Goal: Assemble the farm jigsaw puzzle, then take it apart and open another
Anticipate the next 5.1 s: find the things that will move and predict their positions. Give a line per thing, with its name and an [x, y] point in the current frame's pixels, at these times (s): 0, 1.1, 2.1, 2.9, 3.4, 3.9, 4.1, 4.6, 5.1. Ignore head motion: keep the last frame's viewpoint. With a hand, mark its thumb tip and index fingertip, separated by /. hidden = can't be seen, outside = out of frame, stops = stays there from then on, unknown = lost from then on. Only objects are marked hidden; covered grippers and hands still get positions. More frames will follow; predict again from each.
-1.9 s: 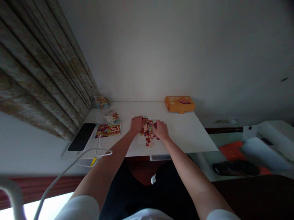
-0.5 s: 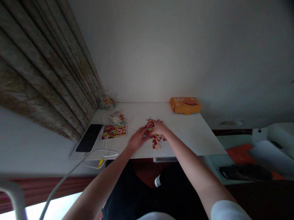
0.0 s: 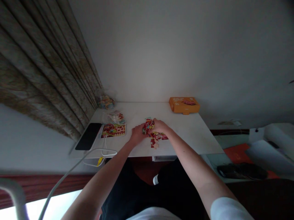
bunch of farm puzzle pieces: [148, 126] [152, 126] [131, 122] [121, 116] stops
small bunch of farm puzzle pieces: [156, 140] [156, 140] [156, 140] [156, 140] [156, 140] [159, 135] stops
left hand: [148, 135]/[146, 124] [151, 125]/[149, 119] [116, 117]/[116, 116] [117, 118]/[117, 119] [148, 137]/[147, 132] [155, 144]/[154, 138] [153, 142]/[154, 137] [154, 142]/[154, 136] [156, 142]/[156, 134]
right hand: [149, 134]/[151, 124] [151, 127]/[153, 123] [127, 116]/[127, 118] [117, 118]/[119, 115] [146, 124]/[146, 116] [152, 121]/[153, 115] [155, 122]/[158, 118] [155, 132]/[157, 126] [155, 135]/[158, 126]

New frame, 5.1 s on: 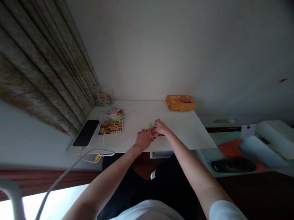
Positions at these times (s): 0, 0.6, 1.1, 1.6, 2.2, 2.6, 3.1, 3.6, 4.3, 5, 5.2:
small bunch of farm puzzle pieces: [155, 130] [158, 131] [162, 133] [162, 135] [157, 129] [153, 130] [121, 116] hidden hidden hidden hidden
clear plastic bag: [113, 115] [113, 115] [113, 115] [113, 115] [113, 115] [113, 115] [115, 114] [114, 115] [122, 117] [118, 108] [121, 109]
left hand: [152, 139]/[152, 131] [152, 137]/[151, 129] [153, 127]/[151, 124] [153, 122]/[151, 124] [153, 127]/[156, 127] [126, 116]/[123, 110] [114, 115]/[114, 116] [114, 116]/[115, 117] [112, 115]/[114, 115] [105, 95]/[106, 98] [112, 97]/[112, 99]
right hand: [152, 132]/[154, 123] [158, 127]/[158, 124] [161, 139]/[161, 132] [160, 141]/[160, 134] [154, 129]/[154, 130] [152, 127]/[153, 128] [123, 115]/[123, 114] unknown

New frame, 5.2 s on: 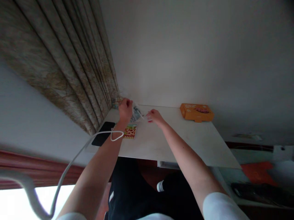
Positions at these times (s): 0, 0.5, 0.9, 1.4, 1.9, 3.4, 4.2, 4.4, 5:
clear plastic bag: [136, 114] [142, 121] [147, 124] [147, 123] [158, 127] [119, 107] stops
left hand: [131, 102]/[131, 105] [139, 117]/[139, 114] [143, 126]/[147, 118] [143, 125]/[145, 118] [159, 127]/[159, 118] [120, 100]/[115, 99] [167, 137]/[167, 133] stops
right hand: [148, 113]/[148, 114] [157, 120]/[155, 123] [154, 121]/[152, 122] [155, 124]/[155, 126] [159, 119]/[161, 122] [165, 131]/[165, 132] [193, 121]/[197, 123] [198, 117]/[203, 120] [198, 120]/[203, 121]

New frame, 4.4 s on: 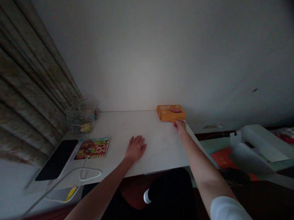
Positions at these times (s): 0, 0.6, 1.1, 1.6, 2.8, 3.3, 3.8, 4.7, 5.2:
orange puzzle box: [171, 113] [174, 119] [170, 140] [169, 140] [147, 133] [134, 133] [132, 134] [168, 125] [172, 120]
pile of orange and blue puzzle pieces: hidden hidden [167, 140] [166, 138] [143, 136] [141, 140] [139, 144] stops
left hand: [145, 145]/[145, 140] [143, 145]/[145, 140] [154, 141]/[157, 136] [153, 133]/[152, 127] [133, 129]/[138, 126] unknown
right hand: [173, 118]/[178, 120] [173, 122]/[177, 122] [185, 123]/[181, 128] [183, 134]/[184, 139] [148, 129]/[151, 120] [130, 142]/[139, 121] [135, 141]/[128, 126] [183, 120]/[187, 121] [186, 118]/[187, 120]

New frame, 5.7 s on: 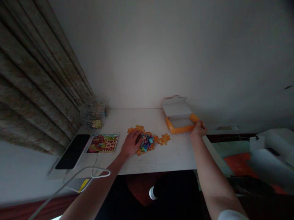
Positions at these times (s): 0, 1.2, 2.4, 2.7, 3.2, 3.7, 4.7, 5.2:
orange puzzle box: [182, 122] [184, 122] [178, 111] [180, 113] stops
puzzle picture booklet: [103, 144] [103, 144] [103, 144] [103, 144] [103, 144] [101, 143] [146, 135] [153, 132]
left hand: [142, 139]/[141, 132] [142, 139]/[142, 133] [143, 140]/[143, 134] [143, 140]/[143, 134] [129, 134]/[129, 127] [115, 139]/[113, 140] [130, 132]/[127, 129] [154, 146]/[158, 136]
right hand: [200, 120]/[201, 124] [195, 112]/[196, 112] [176, 119]/[177, 111] [174, 122]/[178, 113] [169, 138]/[170, 135] [168, 138]/[168, 137] [162, 144]/[164, 131] [166, 138]/[163, 129]

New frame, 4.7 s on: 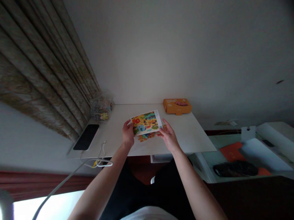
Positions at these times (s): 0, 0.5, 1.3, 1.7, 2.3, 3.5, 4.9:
puzzle picture booklet: [147, 123] [151, 118] [152, 125] [151, 127] [151, 126] [151, 126] [114, 124]
left hand: [132, 122]/[130, 120] [153, 129]/[156, 122] [154, 125]/[151, 120] [153, 125]/[151, 116] [152, 125]/[149, 120] [151, 128]/[150, 126] [115, 125]/[106, 120]
right hand: [159, 128]/[161, 119] [162, 122]/[160, 116] [154, 125]/[150, 120] [152, 128]/[150, 123] [153, 129]/[150, 123] [159, 120]/[161, 116] [155, 126]/[155, 127]

